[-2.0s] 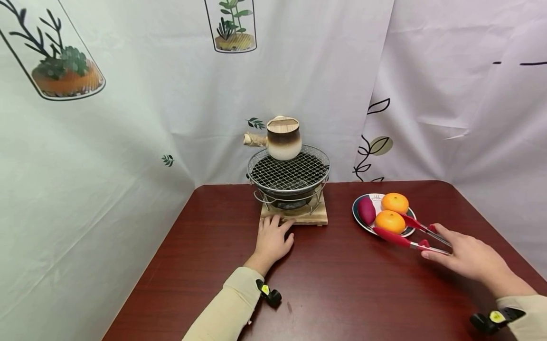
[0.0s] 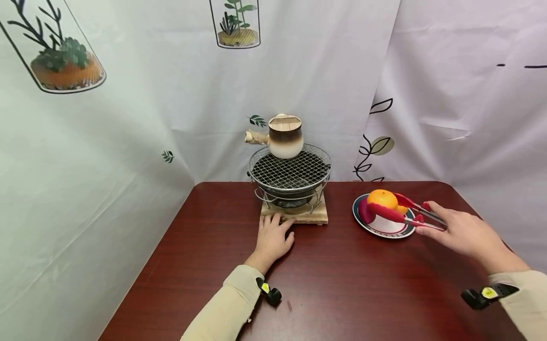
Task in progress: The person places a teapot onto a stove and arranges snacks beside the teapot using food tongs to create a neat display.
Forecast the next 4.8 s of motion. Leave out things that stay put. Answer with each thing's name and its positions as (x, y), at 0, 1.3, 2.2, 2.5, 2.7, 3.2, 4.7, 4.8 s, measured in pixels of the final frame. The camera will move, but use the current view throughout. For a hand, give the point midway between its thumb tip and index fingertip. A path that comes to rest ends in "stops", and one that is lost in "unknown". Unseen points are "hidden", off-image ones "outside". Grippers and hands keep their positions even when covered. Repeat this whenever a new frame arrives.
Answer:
red-tipped metal tongs: (410, 213) (396, 195) (387, 180) (382, 174) (378, 171) (366, 164) (335, 161) (334, 161)
orange mandarin: (382, 202) (369, 185) (363, 168) (358, 163) (354, 160) (344, 155) (318, 152) (317, 152)
right hand: (423, 218) (408, 197) (399, 184) (393, 179) (389, 175) (378, 168) (344, 162) (343, 163)

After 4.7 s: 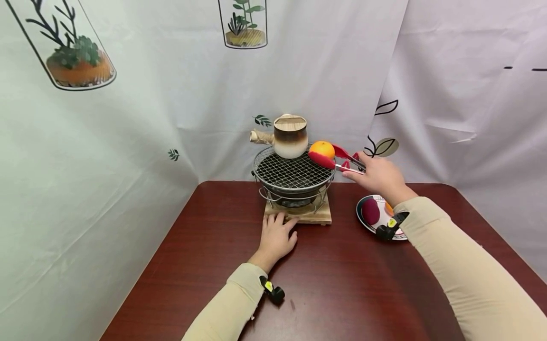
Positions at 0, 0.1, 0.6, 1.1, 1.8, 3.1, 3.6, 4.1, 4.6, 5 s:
red-tipped metal tongs: (340, 161) (339, 161) (337, 162) (337, 162) (357, 167) (419, 202) (421, 211) (420, 215) stops
orange mandarin: (390, 208) (390, 208) (390, 208) (390, 208) (390, 208) (390, 208) (390, 208) (390, 208) (401, 206) (401, 207)
right hand: (348, 162) (347, 164) (345, 166) (346, 165) (368, 169) (434, 211) (437, 219) (435, 221) stops

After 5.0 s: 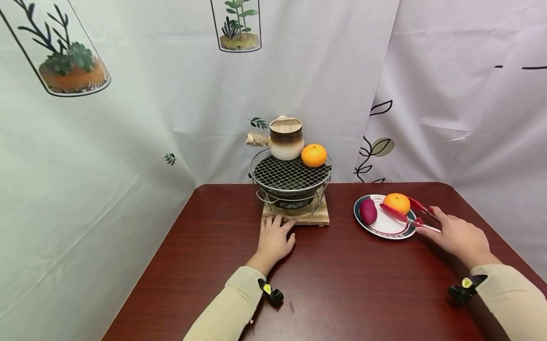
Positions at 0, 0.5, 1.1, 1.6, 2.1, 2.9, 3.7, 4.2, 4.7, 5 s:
red-tipped metal tongs: (414, 215) (415, 212) (416, 207) (412, 198) (408, 193) (391, 184) (376, 179) (364, 178) (350, 176) (343, 177)
orange mandarin: (396, 206) (398, 203) (398, 195) (393, 188) (388, 183) (371, 175) (355, 169) (342, 169) (329, 168) (322, 170)
right hand: (428, 220) (429, 219) (430, 212) (425, 203) (420, 198) (403, 189) (386, 182) (374, 180) (361, 178) (354, 179)

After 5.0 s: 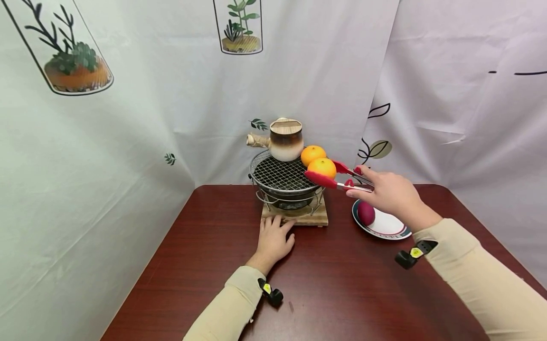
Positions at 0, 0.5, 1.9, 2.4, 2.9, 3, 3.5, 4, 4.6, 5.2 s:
red-tipped metal tongs: (342, 178) (331, 178) (321, 176) (320, 175) (320, 173) (320, 173) (335, 167) (368, 173) (383, 192) (385, 212)
orange mandarin: (321, 170) (311, 172) (303, 172) stops
right hand: (353, 180) (340, 181) (330, 178) (329, 177) (329, 177) (330, 176) (346, 171) (380, 178) (397, 197) (399, 218)

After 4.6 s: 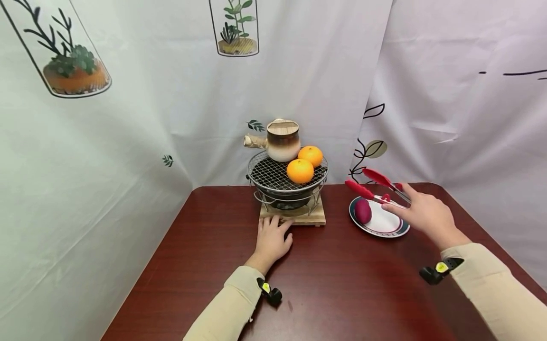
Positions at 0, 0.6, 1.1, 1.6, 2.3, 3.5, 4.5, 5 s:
red-tipped metal tongs: (379, 190) (381, 210) (380, 215) (380, 215) (382, 211) (378, 180) (354, 164) (339, 162)
purple sweet potato: (362, 211) (362, 211) (362, 211) (363, 208) (363, 200) (356, 166) (328, 148) (311, 147)
right hand: (393, 196) (395, 216) (394, 220) (393, 221) (393, 218) (391, 185) (364, 167) (349, 164)

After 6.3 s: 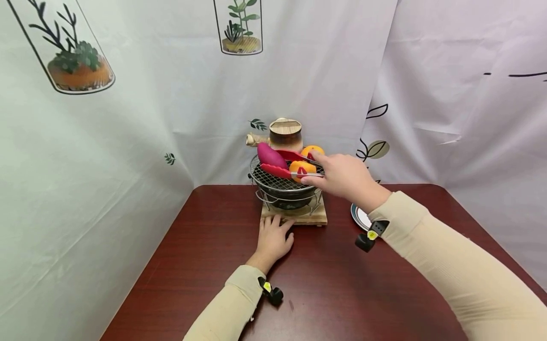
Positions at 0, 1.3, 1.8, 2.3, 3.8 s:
red-tipped metal tongs: (294, 167) (290, 166) (314, 150) (356, 150) (424, 176)
purple sweet potato: (271, 157) (274, 170) stops
right hand: (304, 170) (297, 166) (321, 153) (367, 152) (442, 187)

